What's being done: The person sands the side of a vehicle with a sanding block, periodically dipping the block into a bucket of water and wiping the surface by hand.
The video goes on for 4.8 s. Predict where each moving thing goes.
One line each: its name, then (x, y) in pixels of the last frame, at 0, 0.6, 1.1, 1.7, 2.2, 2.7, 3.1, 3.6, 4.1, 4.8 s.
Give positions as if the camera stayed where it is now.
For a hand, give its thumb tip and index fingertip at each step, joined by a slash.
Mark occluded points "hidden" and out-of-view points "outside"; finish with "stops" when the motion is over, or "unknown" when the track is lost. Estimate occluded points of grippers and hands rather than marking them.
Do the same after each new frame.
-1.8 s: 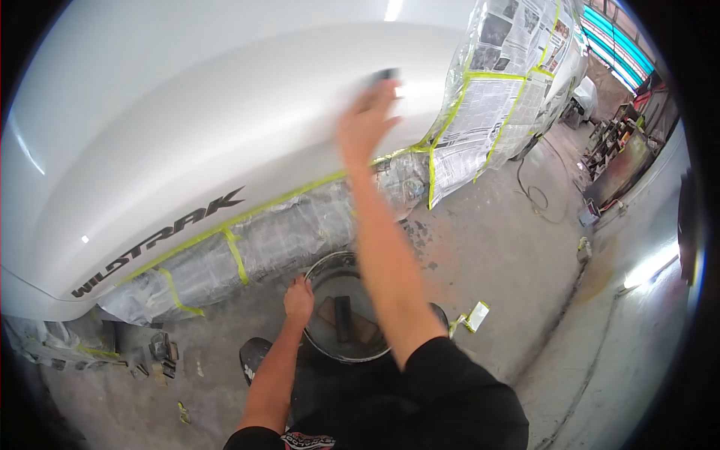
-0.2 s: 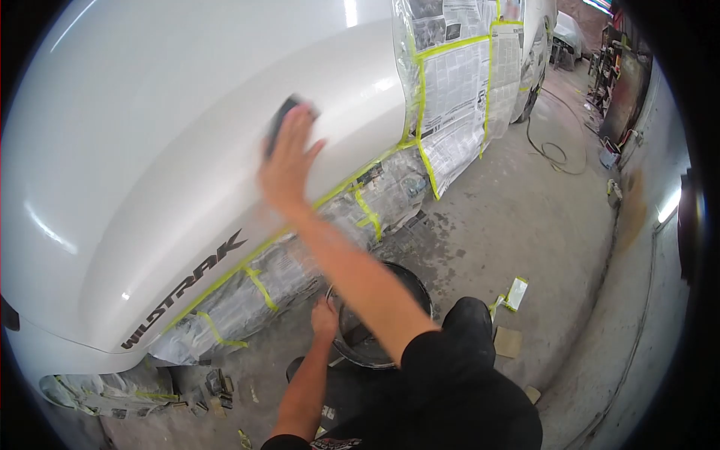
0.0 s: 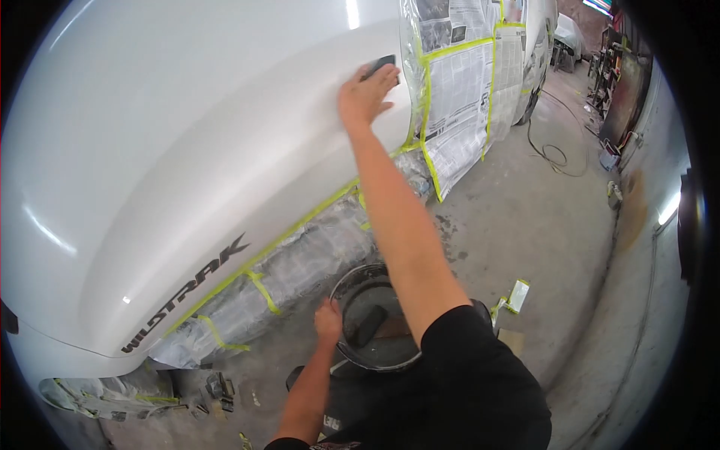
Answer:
dark sandpaper-wrapped sanding block: (380, 70) (388, 80) (289, 148) (214, 209) (187, 240) (314, 133) (252, 175) (337, 110) (389, 81) (235, 155)
right hand: (351, 74)/(381, 68) (370, 84)/(397, 76) (286, 168)/(285, 136) (238, 223)/(206, 207) (205, 245)/(173, 240) (302, 159)/(302, 126) (243, 191)/(262, 155) (318, 128)/(345, 104) (366, 87)/(391, 77) (229, 161)/(257, 123)

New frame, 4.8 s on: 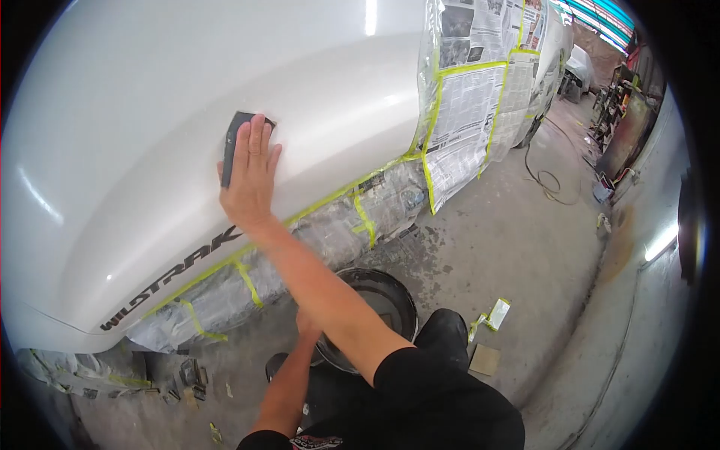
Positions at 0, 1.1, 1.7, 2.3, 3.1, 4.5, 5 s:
dark sandpaper-wrapped sanding block: (243, 142) (260, 111) (271, 103) (367, 45) (345, 58) (415, 59) (421, 43)
right hand: (235, 147)/(269, 113) (250, 124)/(279, 89) (271, 127)/(265, 94) (342, 60)/(367, 46) (328, 79)/(351, 58) (415, 50)/(416, 52) (413, 53)/(423, 48)

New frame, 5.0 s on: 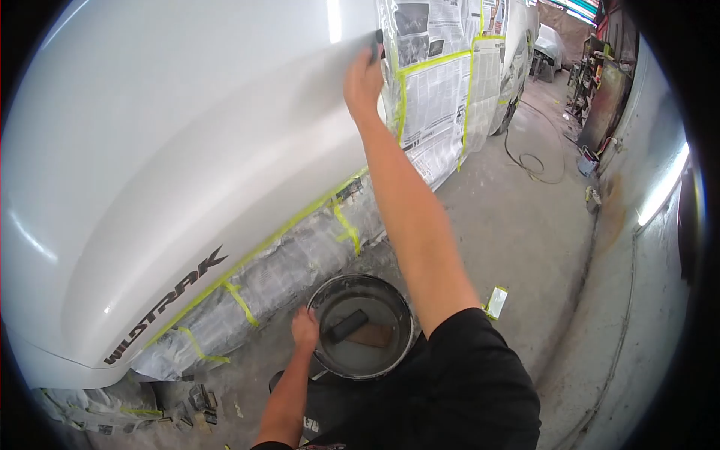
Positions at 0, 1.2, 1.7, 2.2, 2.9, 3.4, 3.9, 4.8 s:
dark sandpaper-wrapped sanding block: (376, 46) (347, 90) (322, 98) (260, 139) (162, 235) (159, 216) (165, 205) (164, 172)
right hand: (369, 57)/(379, 51) (326, 103)/(338, 90) (301, 117)/(314, 93) (260, 166)/(238, 144) (191, 224)/(163, 227) (192, 196)/(155, 205) (198, 187)/(162, 192) (185, 186)/(160, 162)

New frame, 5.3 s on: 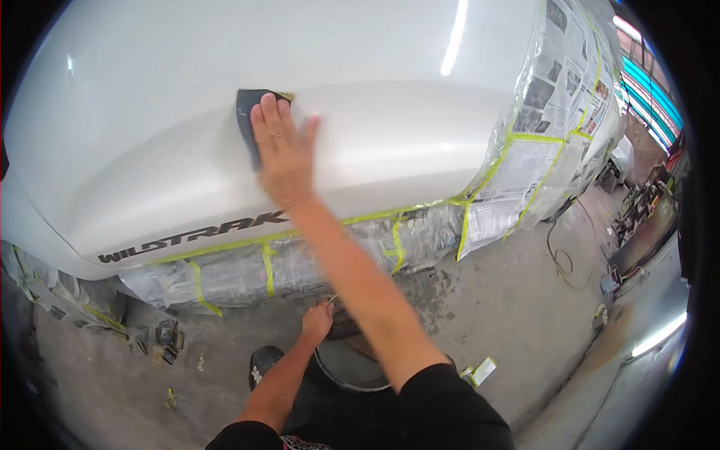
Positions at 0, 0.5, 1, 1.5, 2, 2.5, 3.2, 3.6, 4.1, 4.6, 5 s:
dark sandpaper-wrapped sanding block: (260, 121) (269, 134) (352, 129) (416, 125) (471, 105) (496, 90) (373, 112) (430, 86) (383, 120) (469, 125) (488, 125)
right hand: (278, 141)/(275, 103) (296, 146)/(297, 111) (347, 140)/(385, 119) (404, 142)/(425, 122) (436, 104)/(464, 100) (473, 89)/(494, 88) (365, 125)/(395, 96) (416, 101)/(441, 86) (380, 124)/(411, 102) (462, 120)/(476, 118) (482, 117)/(490, 120)

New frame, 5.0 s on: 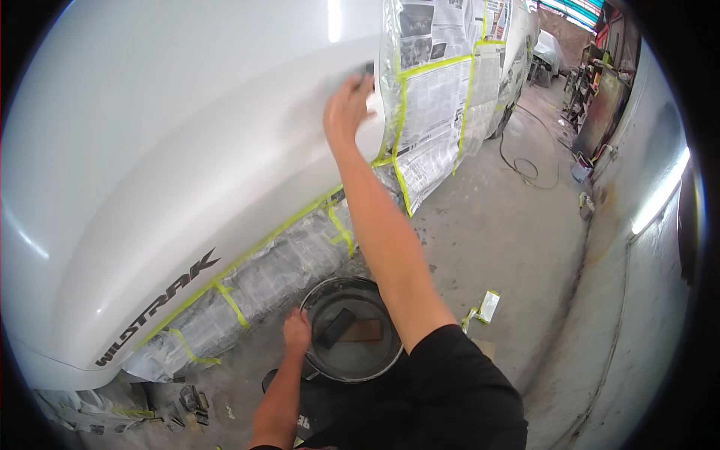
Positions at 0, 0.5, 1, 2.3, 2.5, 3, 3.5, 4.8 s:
dark sandpaper-wrapped sanding block: (366, 77) (378, 43) (372, 83) (207, 190) (245, 162) (218, 189) (204, 197) (349, 87)
right hand: (353, 73)/(368, 70) (368, 50)/(379, 45) (351, 90)/(369, 78) (227, 202)/(202, 177) (249, 184)/(224, 161) (231, 194)/(195, 190) (218, 207)/(186, 196) (326, 101)/(343, 86)

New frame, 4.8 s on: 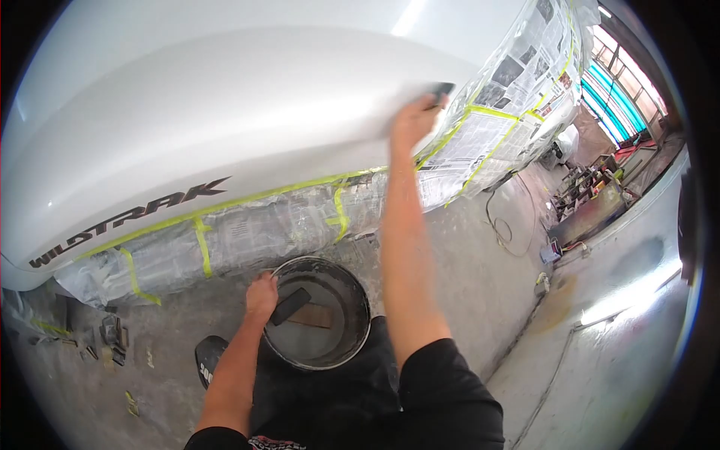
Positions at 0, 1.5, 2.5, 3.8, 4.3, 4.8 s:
dark sandpaper-wrapped sanding block: (440, 94) (323, 122) (373, 103) (419, 96) (162, 177) (336, 266)
left hand: (274, 278)/(270, 275) (274, 279)/(270, 275) (275, 279)/(270, 274) (275, 279)/(270, 274) (283, 288)/(277, 270) (309, 318)/(302, 310)
right hand: (416, 93)/(431, 90) (326, 135)/(297, 105) (352, 123)/(357, 90) (392, 98)/(419, 94) (180, 211)/(175, 162) (335, 272)/(339, 259)

